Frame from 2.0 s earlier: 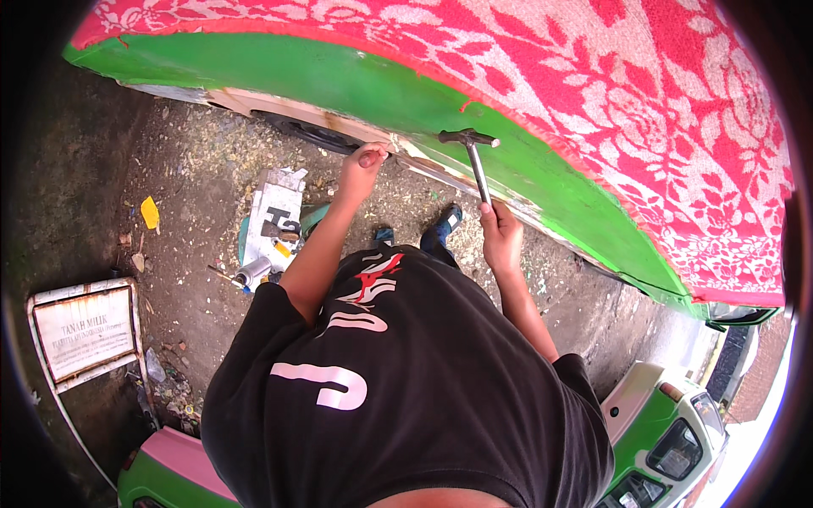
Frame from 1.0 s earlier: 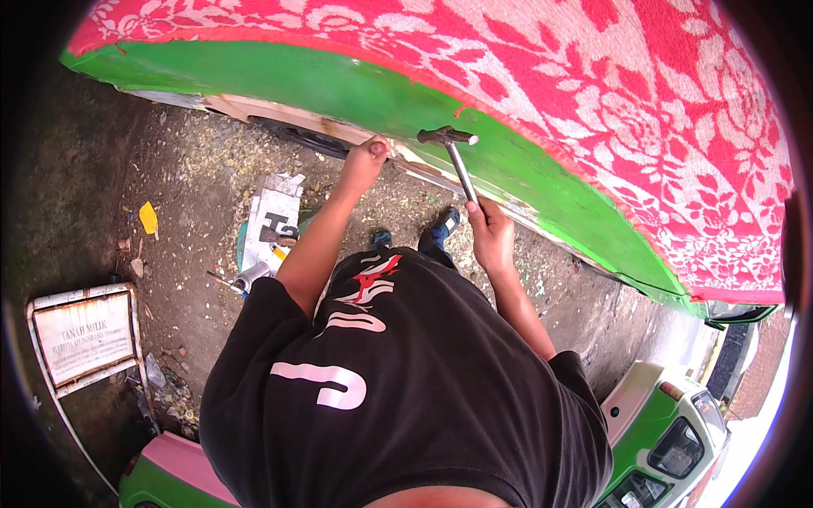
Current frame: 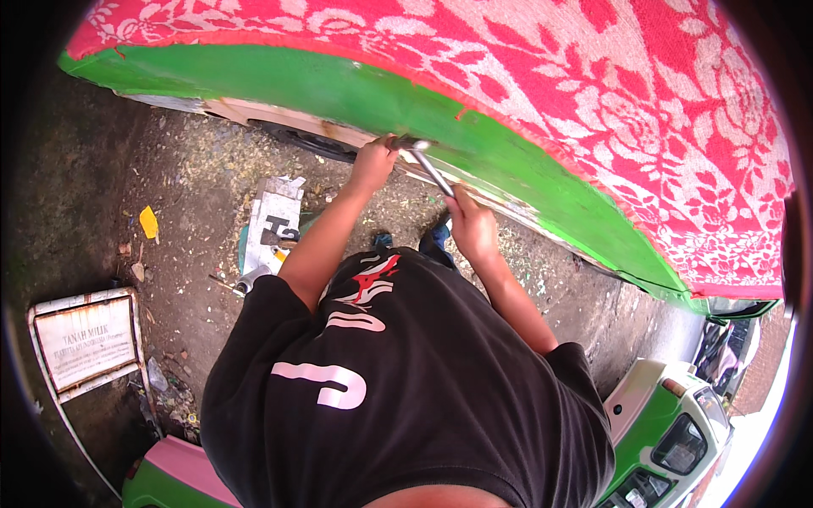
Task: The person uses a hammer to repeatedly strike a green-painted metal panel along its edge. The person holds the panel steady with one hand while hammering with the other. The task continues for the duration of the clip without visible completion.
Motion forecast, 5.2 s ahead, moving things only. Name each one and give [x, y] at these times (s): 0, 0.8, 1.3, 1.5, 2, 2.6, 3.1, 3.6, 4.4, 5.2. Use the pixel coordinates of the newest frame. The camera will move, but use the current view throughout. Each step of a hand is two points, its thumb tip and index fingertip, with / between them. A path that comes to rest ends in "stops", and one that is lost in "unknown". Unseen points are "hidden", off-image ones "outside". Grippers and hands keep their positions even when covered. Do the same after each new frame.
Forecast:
metal hammer: [432, 171] [470, 172] [468, 177] [469, 179] [463, 188] [469, 174] [465, 178] [441, 186] [424, 183] [443, 157]
chisel with reddish-brown handle: [390, 144] [375, 181] [394, 182] [400, 174] [400, 149] [376, 182] [386, 175] [392, 154] [386, 150] [386, 150]
left hand: [400, 149]/[396, 144] [383, 177]/[382, 171] [394, 182]/[401, 170] [399, 173]/[406, 162] [402, 150]/[402, 145] [386, 178]/[388, 173] [389, 173]/[396, 164] [399, 153]/[397, 147] [394, 151]/[397, 149] [393, 158]/[396, 155]
right hand: [452, 199]/[457, 186] [478, 206]/[482, 200] [478, 212]/[482, 205] [479, 214]/[483, 206] [470, 218]/[475, 206] [476, 207]/[479, 201] [474, 213]/[478, 207] [452, 213]/[457, 200] [443, 209]/[449, 196] [456, 193]/[460, 181]

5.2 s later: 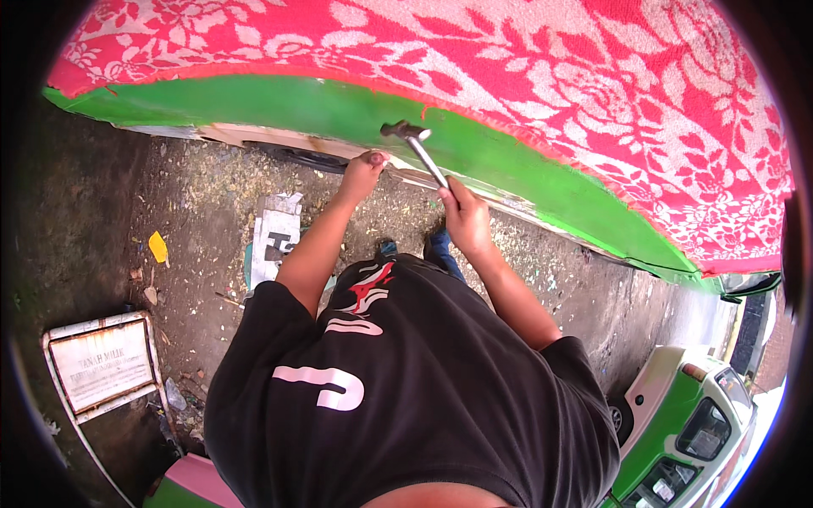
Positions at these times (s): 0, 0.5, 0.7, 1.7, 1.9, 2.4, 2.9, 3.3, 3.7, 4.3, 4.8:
metal hammer: [426, 160] [451, 171] [450, 172] [410, 191] [429, 183] [449, 177] [441, 181] [400, 198] [437, 171] [464, 190] [468, 204]
chisel with reddish-brown handle: [376, 159] [376, 200] [377, 192] [376, 168] [365, 188] [369, 185] [370, 181] [373, 173] [368, 168] [370, 190] [387, 190]
left hand: [383, 165]/[386, 163] [381, 198]/[388, 187] [382, 190]/[388, 180] [384, 171]/[386, 168] [376, 184]/[377, 179] [379, 181]/[381, 173] [380, 178]/[381, 172] [381, 175]/[383, 167] [381, 169]/[380, 165] [378, 186]/[383, 179] [387, 190]/[393, 183]
right hand: [441, 194]/[446, 181] [460, 205]/[464, 197] [460, 206]/[464, 198] [435, 218]/[439, 206] [443, 212]/[448, 199] [462, 211]/[466, 201] [456, 212]/[460, 202] [428, 219]/[430, 205] [452, 205]/[456, 195] [475, 223]/[479, 214] [484, 236]/[485, 228]

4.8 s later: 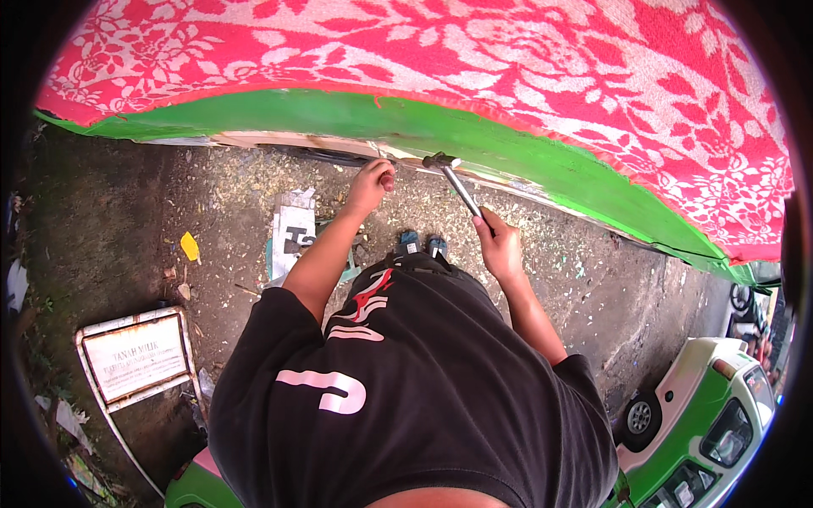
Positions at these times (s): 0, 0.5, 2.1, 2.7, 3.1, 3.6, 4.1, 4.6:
metal hammer: [459, 187] [425, 183] [473, 197] [481, 187] [478, 186] [481, 186] [477, 194] [480, 200]
chisel with reddish-brown handle: [386, 179] [393, 152] [391, 195] [401, 181] [410, 177] [415, 175] [409, 181] [420, 179]
left hand: [387, 179]/[391, 172] [392, 155]/[396, 152] [393, 196]/[395, 184] [399, 178]/[402, 170] [402, 177]/[407, 166] [407, 175]/[410, 165] [401, 182]/[407, 172] [410, 177]/[415, 169]
right hand: [476, 219]/[479, 210] [444, 211]/[446, 199] [487, 227]/[492, 221] [495, 217]/[499, 214] [492, 216]/[497, 212] [493, 215]/[498, 212] [490, 222]/[494, 219] [491, 228]/[496, 226]

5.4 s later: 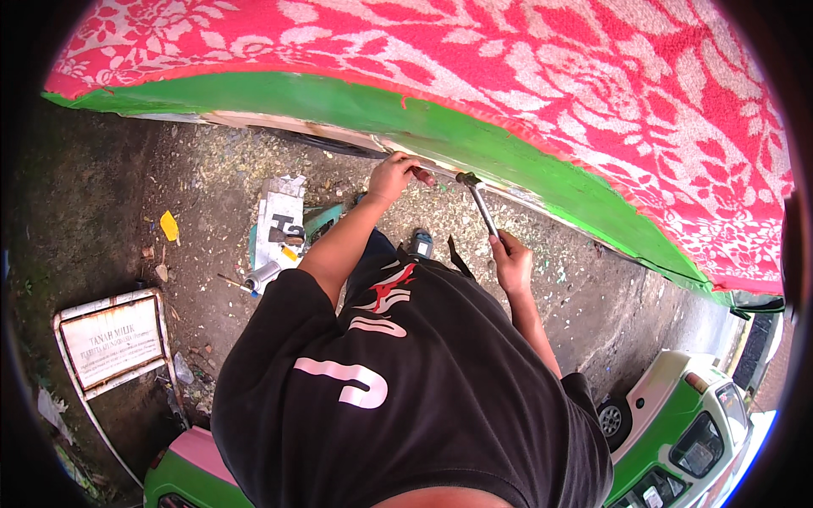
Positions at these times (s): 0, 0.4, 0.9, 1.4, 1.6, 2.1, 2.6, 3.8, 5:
metal hammer: [481, 206] [482, 197] [479, 198] [479, 197] [479, 195] [460, 199] [492, 201] [479, 204] [464, 203]
chisel with reddish-brown handle: [422, 174] [421, 170] [423, 171] [423, 170] [422, 170] [410, 170] [412, 180] [413, 177] [401, 177]
right hand: [492, 238]/[496, 235] [493, 229]/[496, 226] [491, 230]/[495, 226] [491, 229]/[494, 225] [492, 227]/[494, 223] [465, 225]/[470, 218] [495, 229]/[495, 228] [485, 233]/[487, 233] [473, 230]/[477, 228]

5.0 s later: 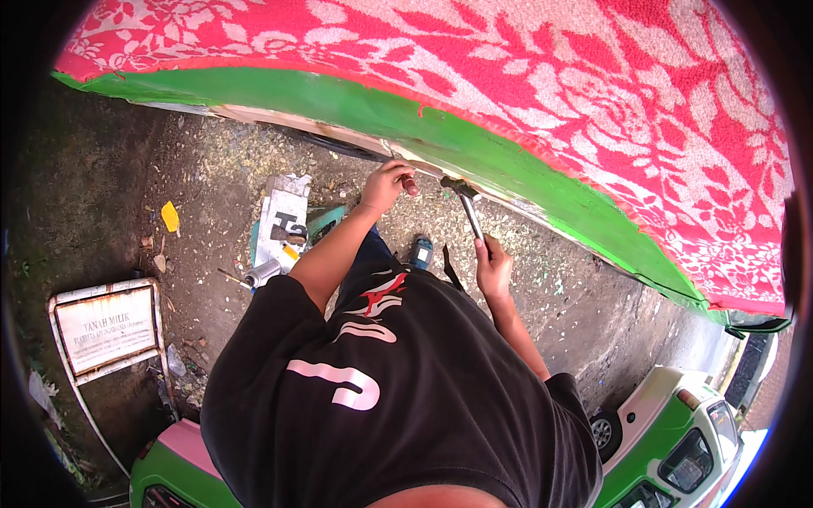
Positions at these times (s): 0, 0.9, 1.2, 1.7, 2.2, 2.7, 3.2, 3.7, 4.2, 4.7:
metal hammer: [470, 212] [444, 198] [454, 188] [433, 187] [470, 210] [475, 212] [473, 208] [467, 205] [467, 206] [464, 200]
chisel with reddish-brown handle: [408, 183] [404, 159] [408, 157] [401, 158] [397, 200] [399, 185] [405, 170] [406, 186] [405, 178] [406, 168]
left hand: [404, 178]/[411, 172] [405, 161]/[410, 153] [407, 159]/[408, 153] [402, 157]/[405, 152] [396, 196]/[403, 184] [398, 180]/[406, 170] [403, 170]/[405, 160] [408, 180]/[409, 169] [406, 176]/[408, 165] [404, 168]/[407, 157]
right hand: [477, 240]/[481, 238] [454, 224]/[460, 218] [460, 213]/[466, 204] [450, 213]/[456, 206] [478, 239]/[482, 235] [480, 242]/[485, 240] [480, 239]/[484, 237] [475, 234]/[481, 232] stops

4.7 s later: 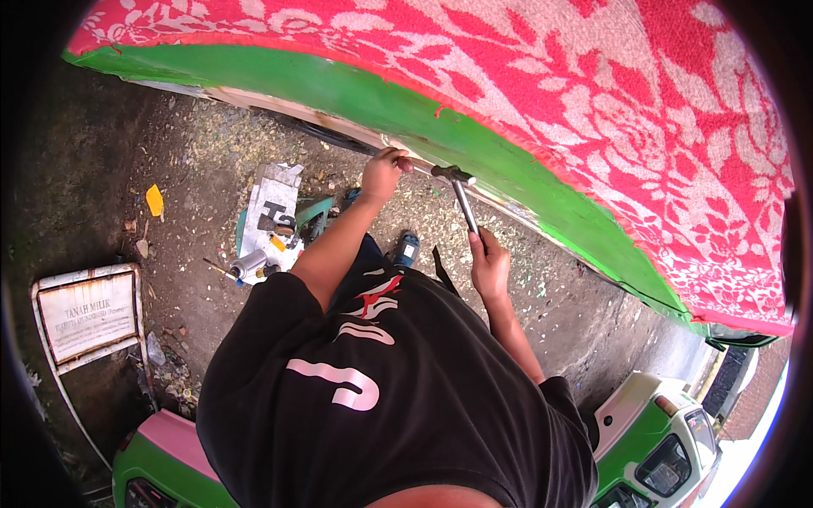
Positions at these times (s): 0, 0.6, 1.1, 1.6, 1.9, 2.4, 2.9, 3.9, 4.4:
metal hammer: [462, 202] [474, 201] [468, 215] [474, 214] [478, 207] [479, 213] [479, 209] [468, 204] [464, 205]
chisel with reddish-brown handle: [404, 164] [398, 196] [412, 181] [416, 177] [417, 177] [418, 176] [414, 184] [417, 175] [418, 174]
left hand: [402, 164]/[405, 154] [396, 190]/[406, 178] [404, 176]/[415, 168] [408, 172]/[419, 165] [408, 173]/[419, 163] [408, 173]/[419, 163] [408, 179]/[417, 172] [409, 170]/[417, 163] [409, 169]/[418, 162]

